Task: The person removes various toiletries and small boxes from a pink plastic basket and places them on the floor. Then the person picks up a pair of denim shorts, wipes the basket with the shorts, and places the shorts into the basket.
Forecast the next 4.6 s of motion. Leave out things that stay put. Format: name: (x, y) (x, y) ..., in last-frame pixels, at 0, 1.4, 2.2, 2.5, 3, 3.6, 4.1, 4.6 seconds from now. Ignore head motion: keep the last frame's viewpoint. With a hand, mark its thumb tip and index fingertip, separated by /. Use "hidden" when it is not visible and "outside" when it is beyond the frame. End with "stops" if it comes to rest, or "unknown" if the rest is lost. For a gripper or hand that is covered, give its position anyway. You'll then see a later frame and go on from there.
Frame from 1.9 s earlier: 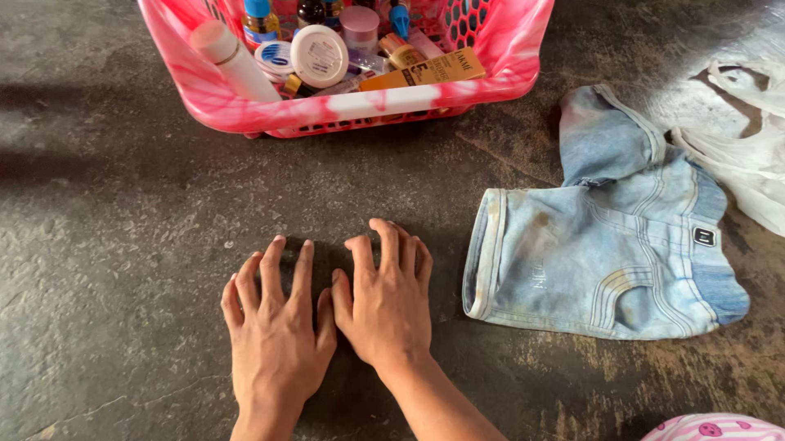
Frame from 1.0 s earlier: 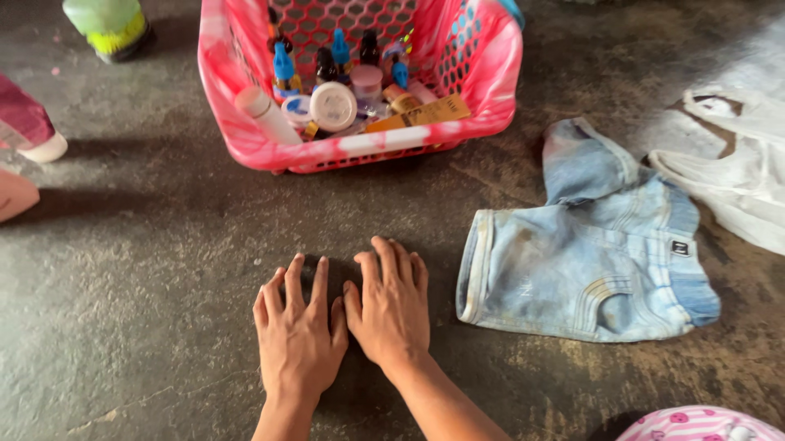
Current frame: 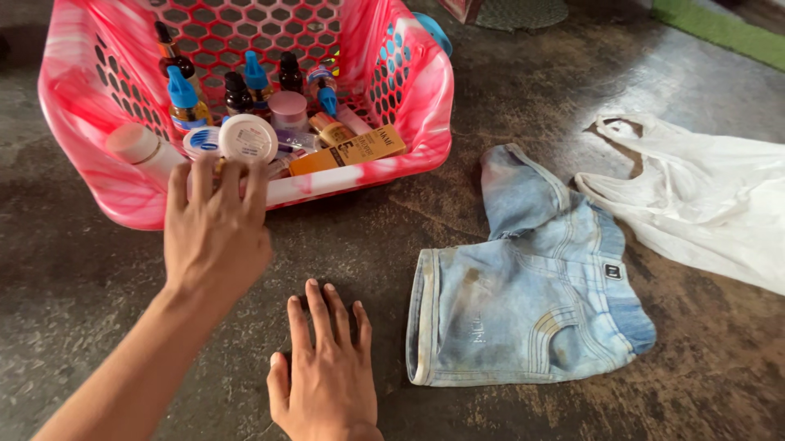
pink plastic basket: (251, 92) (277, 71) (278, 69) (267, 68) (260, 68) (259, 70) (254, 78) (251, 56)
denim shorts: (534, 282) (549, 191) (532, 199) (557, 186) (536, 166) stops
white round cream jar: (248, 140) (248, 140) (248, 140) (248, 140) (248, 140) (248, 140) (231, 168) hidden
left hand: (249, 223)/(256, 163) (252, 247)/(257, 173) (251, 250)/(266, 180) (252, 256)/(269, 177) (251, 260)/(263, 200) (249, 261)/(258, 212) (244, 260)/(248, 243) (234, 261)/(253, 244)
right hand: (282, 357)/(301, 300) (475, 221)/(469, 201) (431, 263)/(439, 217) (445, 234)/(477, 169) (339, 217)/(330, 214) (337, 247)/(327, 233) (252, 169)/(240, 166) (114, 104)/(118, 25)

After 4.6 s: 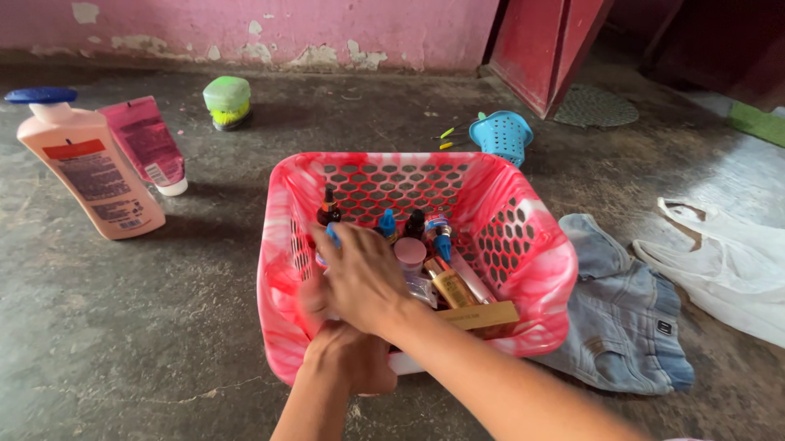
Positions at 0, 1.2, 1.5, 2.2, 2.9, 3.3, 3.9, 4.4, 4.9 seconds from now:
pink plastic basket: (415, 260) (418, 263) (432, 255) (434, 255) (430, 255) (421, 260) (420, 255) (417, 257) (395, 248)
white round cream jar: hidden (365, 255) (271, 247) (205, 360) (216, 380) (212, 389) (210, 379) (197, 376) (217, 362)
pale pink bottle with white cap: (316, 300) (340, 312) (345, 310) (355, 306) stops
left hand: (372, 376)/(379, 356) (385, 379)/(388, 329) (388, 347)/(396, 288) (395, 356)/(389, 338) (394, 356)/(384, 338) (389, 362)/(377, 346) (391, 372)/(382, 349) (384, 365)/(379, 345) (355, 366)/(353, 346)
right hand: (312, 270)/(317, 216) (379, 277)/(370, 234) (297, 269)/(269, 238) (218, 343)/(208, 322) (235, 367)/(216, 358) (193, 386)/(197, 368) (220, 361)/(182, 368) (194, 374)/(158, 370) (375, 359)/(383, 323)

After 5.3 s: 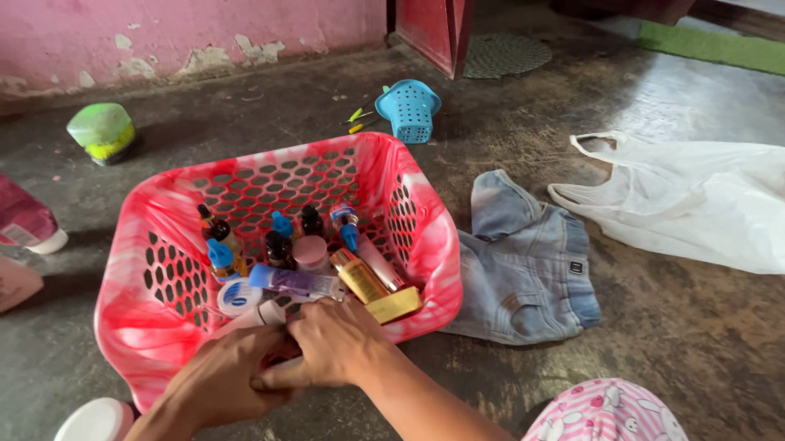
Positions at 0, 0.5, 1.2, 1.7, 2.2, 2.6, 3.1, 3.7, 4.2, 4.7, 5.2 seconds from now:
pink plastic basket: (285, 255) (279, 269) (281, 265) (281, 265) (281, 265) (281, 265) (281, 265) (305, 249) (286, 261) (263, 259) (214, 286)
gold and orange Lakme box: (390, 306) (380, 307) (41, 269) (31, 383) (59, 397) (42, 402) stops
slim metallic pink tube: (379, 263) (379, 263) (379, 263) (379, 263) (379, 263) (379, 263) (385, 254) (391, 243) (376, 248) (233, 265) outside
left hand: (286, 394)/(289, 347) (302, 374)/(281, 344) outside outside (52, 407)/(5, 432) (35, 381)/outside (324, 329)/(319, 303) (325, 318)/(323, 308) (320, 322)/(313, 325) (233, 316)/(248, 292) outside
right hand: (260, 387)/(305, 342) (286, 328)/(292, 318) (67, 218)/(67, 219) (124, 348)/(93, 338) (129, 343)/(99, 334) (99, 374)/(53, 324) (367, 296)/(367, 255) (382, 289)/(384, 267) (381, 261)/(378, 253) (293, 246)/(279, 234) (22, 367)/(25, 355)

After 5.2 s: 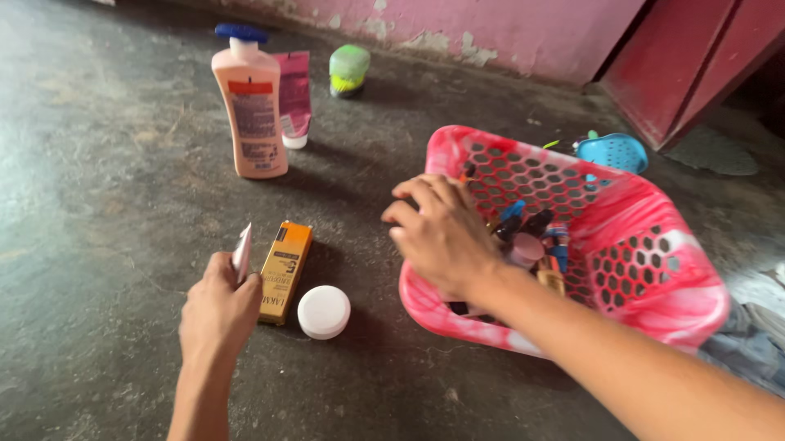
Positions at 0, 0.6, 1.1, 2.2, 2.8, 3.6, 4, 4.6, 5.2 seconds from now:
pink plastic basket: (558, 245) (544, 232) (589, 258) (551, 247) (590, 248) (579, 243) (571, 246) (601, 248) (542, 270)
slim metallic pink tube: (242, 254) (259, 265) (258, 288) stops
gold lotion bottle: (579, 298) (579, 298) (579, 298) (571, 273) (588, 258) (290, 306) (307, 341) (322, 330) (322, 330)
left hand: (252, 277)/(236, 271) (269, 294)/(243, 277) (375, 281)/(393, 221) (549, 310)/(547, 313) (548, 249)/(562, 252) (304, 293)/(267, 274) (293, 293)/(233, 269) (302, 285)/(277, 259) (396, 232)/(394, 205)
right hand: (393, 233)/(392, 224) (424, 236)/(412, 223) (468, 272)/(476, 225) (573, 305)/(560, 292) (601, 274)/(581, 262) (425, 252)/(430, 218) (428, 254)/(431, 219) (431, 259)/(435, 219) (371, 317)/(371, 236)

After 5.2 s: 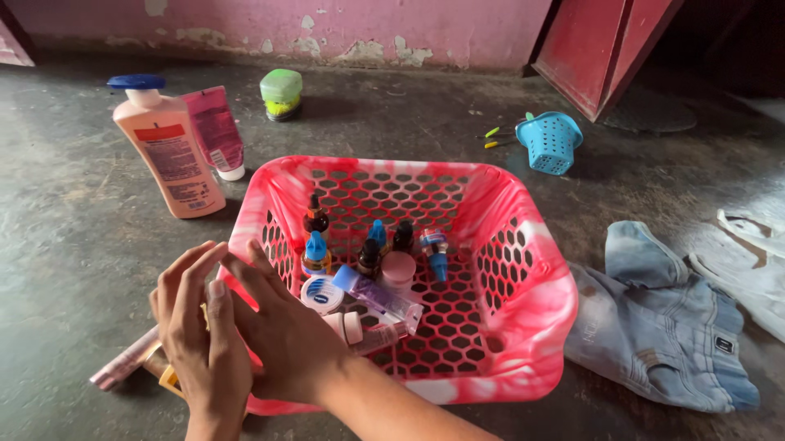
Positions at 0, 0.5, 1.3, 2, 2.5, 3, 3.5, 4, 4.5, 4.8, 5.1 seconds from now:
pink plastic basket: (399, 282) (414, 286) (427, 267) (432, 274) (447, 290) (425, 279) (425, 282) (363, 299) (354, 282) (383, 281) (383, 282)
purple tube with blue cap: (378, 299) (377, 297) (396, 279) (414, 288) (264, 369) (173, 403) (209, 396) (159, 400) (151, 404) (146, 420) (134, 417)
left hand: (221, 280)/(222, 251) (370, 362)/(368, 320) (373, 345)/(357, 354) (387, 341)/(365, 355) (250, 355)/(227, 323) (212, 408)/(130, 403) (194, 416)/(138, 396) (174, 429)/(132, 416) (195, 420)/(150, 400) (260, 394)/(231, 347) (241, 385)/(233, 338)
right hand: (232, 367)/(208, 286) (372, 353)/(362, 306) (415, 341)/(395, 306) (426, 314)/(417, 292) outside/(287, 417) (331, 423)/(339, 369) (368, 397)/(360, 391) (311, 424)/(303, 421) (329, 414)/(313, 402) (363, 402)/(337, 392) (358, 406)/(330, 393)

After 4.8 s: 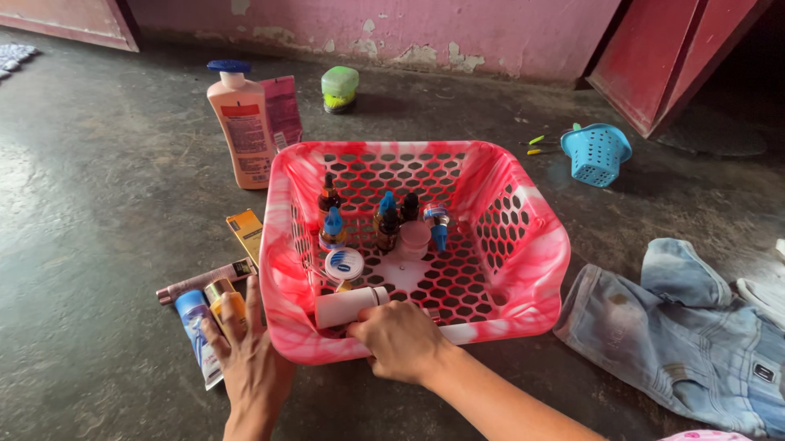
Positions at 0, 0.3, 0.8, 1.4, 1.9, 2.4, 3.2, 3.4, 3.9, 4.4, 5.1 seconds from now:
pink plastic basket: (411, 249) (410, 248) (418, 242) (440, 275) (456, 277) (451, 277) (425, 276) (417, 272) (428, 274) (436, 278) (437, 280)
gold lotion bottle: (228, 306) (215, 299) (161, 289) (176, 301) (176, 301) (176, 301) (176, 301) (176, 301) (176, 301) (160, 292) (163, 294)
purple tube with blue cap: (200, 337) (189, 337) (113, 332) (143, 331) (143, 331) (143, 331) (143, 331) (143, 331) (143, 331) (143, 331) (128, 304)
small white jar with blue logo: (343, 263) (343, 263) (343, 263) (343, 263) (369, 286) (409, 276) (200, 301) (242, 326) (225, 307) (194, 300) (196, 308)
left hand: (291, 333)/(275, 288) (277, 325)/(276, 285) (207, 307)/(196, 268) (307, 236)/(277, 193) (337, 263)/(334, 211) (345, 263)/(344, 232) (207, 300)/(216, 319) (247, 329)/(230, 348) (241, 328)/(231, 321) (221, 329)/(197, 308) (195, 319)/(134, 316)
right hand: (378, 353)/(357, 340) (374, 355)/(351, 339) (380, 350)/(355, 331) (356, 400)/(383, 381) (351, 312)/(358, 273) (386, 277)/(395, 269) (252, 246)/(260, 252) (267, 248)/(259, 258) (264, 248)/(262, 259) (262, 249)/(269, 252) (260, 251)/(264, 249)

